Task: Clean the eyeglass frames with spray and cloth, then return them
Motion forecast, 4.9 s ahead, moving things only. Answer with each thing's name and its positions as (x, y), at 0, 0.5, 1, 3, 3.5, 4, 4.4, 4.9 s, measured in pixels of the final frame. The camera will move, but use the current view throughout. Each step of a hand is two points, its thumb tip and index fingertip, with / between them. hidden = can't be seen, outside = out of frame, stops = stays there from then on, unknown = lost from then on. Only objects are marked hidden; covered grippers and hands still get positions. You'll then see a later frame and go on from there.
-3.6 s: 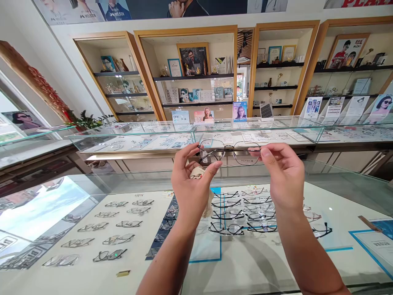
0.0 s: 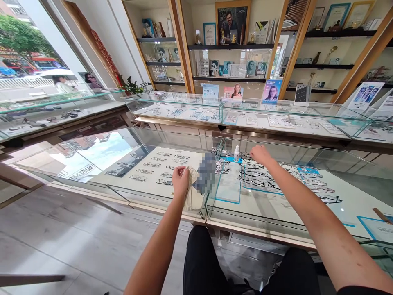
beige cleaning cloth: (193, 193) (187, 183) (189, 181) (184, 178) stops
thin metal eyeglasses with white tag: hidden hidden hidden (248, 170) (246, 173) (260, 150) (259, 151) (257, 154)
left hand: (188, 169)/(186, 168) (177, 163)/(177, 160) (196, 162)/(193, 157) unknown
right hand: (253, 154)/(254, 160) (279, 174)/(277, 177) (282, 182)/(281, 186) (251, 172)/(253, 179) (248, 176)/(252, 182) (263, 152)/(262, 161) (261, 154)/(261, 162) (260, 156)/(260, 163)

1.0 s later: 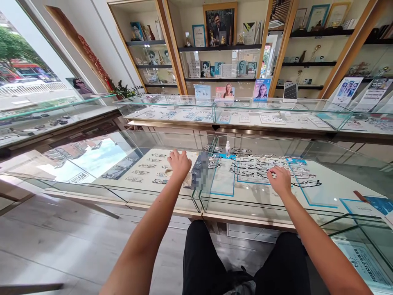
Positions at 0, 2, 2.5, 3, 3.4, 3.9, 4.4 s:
thin metal eyeglasses with white tag: hidden (236, 162) (235, 165) (246, 143) (246, 144) (245, 147) (245, 143)
right hand: (269, 172)/(269, 175) (239, 164)/(242, 170) (237, 167)/(241, 173) (248, 144)/(249, 152) (248, 147)/(249, 154) (247, 149)/(248, 156) (250, 146)/(250, 152)

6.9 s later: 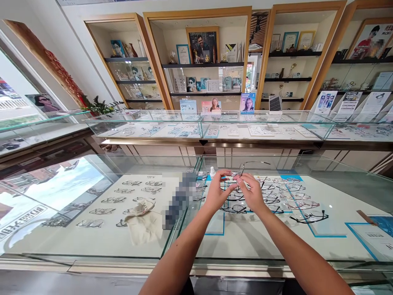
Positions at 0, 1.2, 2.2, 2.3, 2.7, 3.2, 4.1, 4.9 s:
beige cleaning cloth: (145, 221) (145, 221) (145, 221) (145, 221) (145, 221) (145, 221) (149, 220) (164, 206)
small white spray bottle: (212, 172) (211, 175) (224, 181) (218, 176) (210, 172) (212, 175) stops
left hand: (235, 184)/(229, 174) (202, 164)/(216, 179) (229, 180)/(228, 183) (220, 174)/(221, 178) (213, 176)/(212, 174) (215, 180)/(213, 179) (144, 212)/(145, 206) (150, 175)/(148, 183)
right hand: (239, 179)/(232, 181) (236, 181)/(231, 185) (240, 176)/(233, 181) (242, 174)/(236, 179) (246, 171)/(240, 175) stops

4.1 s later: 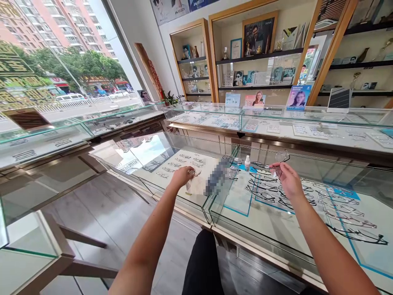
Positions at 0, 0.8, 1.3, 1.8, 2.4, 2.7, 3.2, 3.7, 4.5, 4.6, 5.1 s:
beige cleaning cloth: (196, 180) (215, 166) (274, 173) (281, 177) (274, 179) (273, 178) (276, 178) (272, 182) (266, 171) stops
thin metal eyeglasses with white tag: (278, 165) (278, 165) (280, 163) (284, 163) (275, 161) (275, 161) (275, 160) (276, 160) (269, 166) stops
left hand: (193, 175)/(194, 172) (205, 146)/(202, 152) (269, 157)/(259, 162) (279, 169)/(274, 167) (279, 169)/(276, 175) (276, 165)/(272, 174) (281, 174)/(277, 176) (275, 166)/(274, 177) (268, 159)/(268, 166) stops
right hand: (279, 164)/(274, 166) (280, 164)/(275, 166) (284, 164)/(279, 167) (284, 161)/(277, 161) (277, 163)/(269, 162) (276, 164)/(263, 164) (278, 163)/(274, 165) (276, 164)/(272, 166) (271, 171)/(271, 175) (272, 171)/(272, 176) (268, 173)/(266, 178)

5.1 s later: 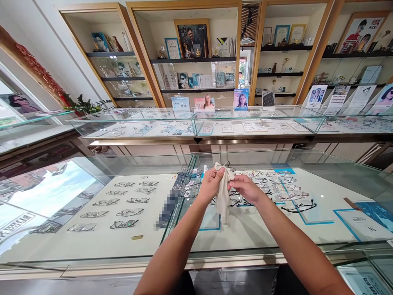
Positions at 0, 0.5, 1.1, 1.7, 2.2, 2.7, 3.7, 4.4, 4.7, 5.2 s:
left hand: (225, 168)/(227, 176) (232, 175)/(228, 174) (232, 176)/(228, 172) (230, 174)/(229, 170) (223, 167)/(226, 177) (224, 168)/(224, 178) (215, 162)/(218, 173) (223, 167)/(224, 178) (227, 170)/(227, 175) (223, 167)/(224, 180)
right hand: (229, 183)/(228, 188) (231, 182)/(230, 186) (231, 179)/(231, 184) (232, 177)/(230, 182) (230, 181)/(228, 186) (229, 183)/(227, 187) (240, 174)/(238, 179) (228, 182)/(229, 186) (228, 184)/(228, 187) (226, 185)/(226, 188)

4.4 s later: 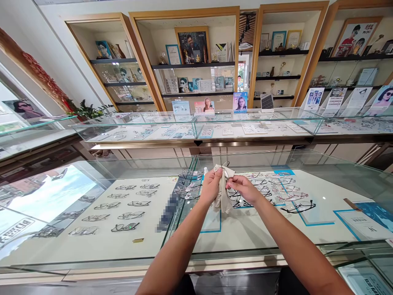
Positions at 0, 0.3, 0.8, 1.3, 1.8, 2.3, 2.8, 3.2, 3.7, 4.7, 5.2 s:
beige cleaning cloth: (223, 188) (222, 189) (221, 189) (225, 202) (241, 233) (242, 228) stops
thin metal eyeglasses with white tag: (226, 175) (228, 176) (226, 175) (241, 166) (243, 164) (244, 165) (239, 156) (240, 156) (224, 138) stops
left hand: (223, 168)/(224, 179) (227, 171)/(227, 176) (223, 168)/(224, 182) (232, 175)/(230, 186) (269, 240)/(258, 234) (237, 186)/(236, 186) (239, 161)/(234, 136) (237, 161)/(232, 140) (216, 142)/(197, 133) (217, 142)/(203, 130) (217, 142)/(202, 132)
right hand: (228, 183)/(229, 187) (228, 185)/(228, 188) (226, 185)/(226, 189) (248, 168)/(248, 174) (250, 166)/(249, 172) (250, 167)/(250, 173) (245, 158)/(247, 166) (243, 153)/(245, 166) (243, 148)/(251, 132) (248, 142)/(252, 129) (246, 143)/(249, 130)

